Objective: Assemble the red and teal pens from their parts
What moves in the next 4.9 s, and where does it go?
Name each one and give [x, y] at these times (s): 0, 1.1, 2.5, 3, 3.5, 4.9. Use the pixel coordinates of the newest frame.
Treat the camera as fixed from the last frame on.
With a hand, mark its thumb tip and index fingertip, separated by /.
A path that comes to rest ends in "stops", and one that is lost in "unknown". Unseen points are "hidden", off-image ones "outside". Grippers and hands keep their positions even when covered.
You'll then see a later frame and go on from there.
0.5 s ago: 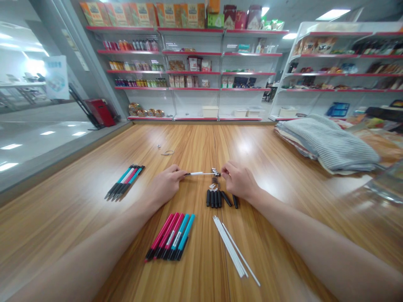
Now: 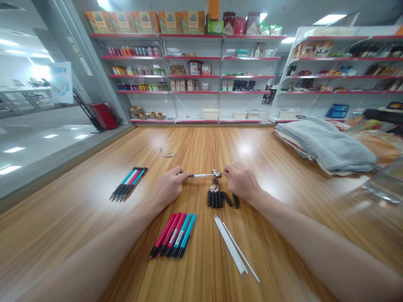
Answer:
metal pen tip cone: hidden [220, 174] [221, 176] [221, 176] [223, 173] [224, 182]
right hand: [227, 173]/[227, 176] [223, 175]/[222, 175] [225, 178]/[222, 177] [224, 179]/[223, 178] [227, 174]/[225, 175] [229, 193]/[241, 195]

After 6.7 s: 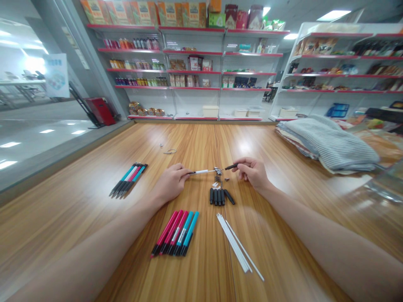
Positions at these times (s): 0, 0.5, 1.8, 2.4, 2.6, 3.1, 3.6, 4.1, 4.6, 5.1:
white pen barrel: [201, 171] [201, 172] [205, 173] [206, 173] [204, 173] [199, 178] [198, 183] stops
black pen grip: [231, 167] [231, 167] [220, 172] [220, 173] [219, 174] [211, 178] [212, 181] stops
left hand: [189, 175]/[194, 174] [189, 175]/[193, 174] [192, 176]/[198, 174] [193, 177]/[198, 174] [192, 176]/[197, 174] [202, 183]/[205, 179] [203, 187]/[203, 184] [203, 188]/[204, 184] [203, 189]/[206, 182] [203, 184]/[202, 183]
right hand: [237, 166]/[234, 164] [237, 166]/[234, 164] [228, 172]/[227, 179] [226, 174]/[224, 175] [224, 174]/[224, 179] [218, 177]/[222, 186] [218, 185]/[215, 181] [217, 185]/[217, 184] stops

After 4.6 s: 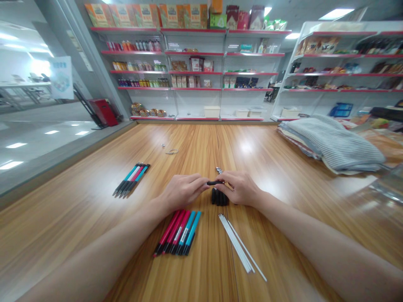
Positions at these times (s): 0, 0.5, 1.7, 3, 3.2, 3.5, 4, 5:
right hand: [218, 187]/[217, 183] [218, 185]/[220, 185] [218, 184]/[215, 179] [216, 188]/[223, 190] [216, 188]/[217, 184] [216, 188]/[224, 193] [232, 171]/[238, 177] [229, 181]/[229, 180]

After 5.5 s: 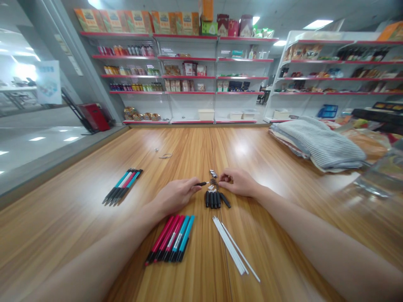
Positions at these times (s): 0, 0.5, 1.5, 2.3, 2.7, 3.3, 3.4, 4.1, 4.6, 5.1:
metal pen tip cone: [219, 182] [217, 179] [208, 185] [210, 183] stops
right hand: [220, 184]/[221, 182] [221, 180]/[221, 179] [213, 186]/[208, 185] [213, 186]/[210, 184] [213, 187]/[212, 187] [213, 187]/[213, 189] [213, 188]/[213, 189] [214, 186]/[215, 188] stops

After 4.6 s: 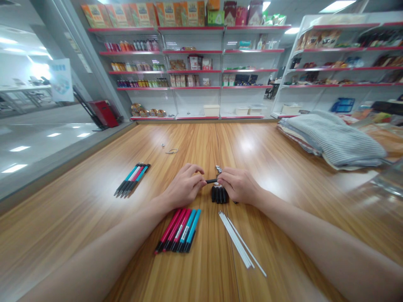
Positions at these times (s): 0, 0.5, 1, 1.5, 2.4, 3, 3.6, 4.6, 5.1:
white pen barrel: [201, 183] [201, 183] [201, 184] [201, 182] [203, 184] [204, 182] [197, 165] [187, 175] [189, 173]
black pen grip: [212, 181] [212, 181] [211, 181] [212, 181] [213, 183] [213, 181] [210, 169] [188, 190] [190, 187]
metal pen tip cone: [219, 180] [219, 180] [219, 180] [219, 180] hidden hidden [219, 172] [188, 200] [192, 196]
left hand: [205, 183]/[205, 184] [204, 183]/[205, 185] [206, 185]/[203, 185] [204, 184]/[205, 186] [201, 187]/[202, 190] [203, 185]/[202, 186] [188, 162]/[189, 163] [189, 165]/[189, 159] [189, 164]/[188, 158]
right hand: [221, 180]/[221, 184] [222, 181]/[221, 184] [222, 181]/[221, 184] [218, 184]/[223, 184] [217, 187]/[224, 188] [216, 184]/[223, 186] [221, 175]/[223, 176] stops

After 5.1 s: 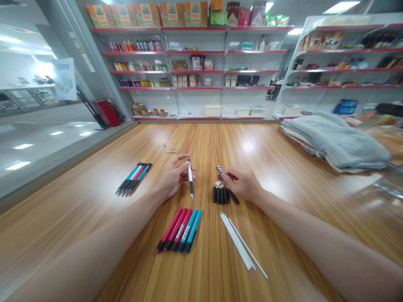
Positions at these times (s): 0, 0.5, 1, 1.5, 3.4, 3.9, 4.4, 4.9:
white pen barrel: [190, 173] [202, 170] [206, 169] [205, 170] hidden hidden [125, 175] [126, 176]
black pen grip: [191, 187] [217, 175] [218, 171] [216, 174] hidden hidden [118, 185] [119, 185]
metal pen tip cone: [193, 196] [225, 177] hidden hidden hidden hidden [113, 191] [114, 192]
right hand: [224, 176]/[225, 179] [221, 181]/[216, 174] [223, 177]/[219, 172] [221, 178]/[219, 175] [223, 179]/[223, 183] stops

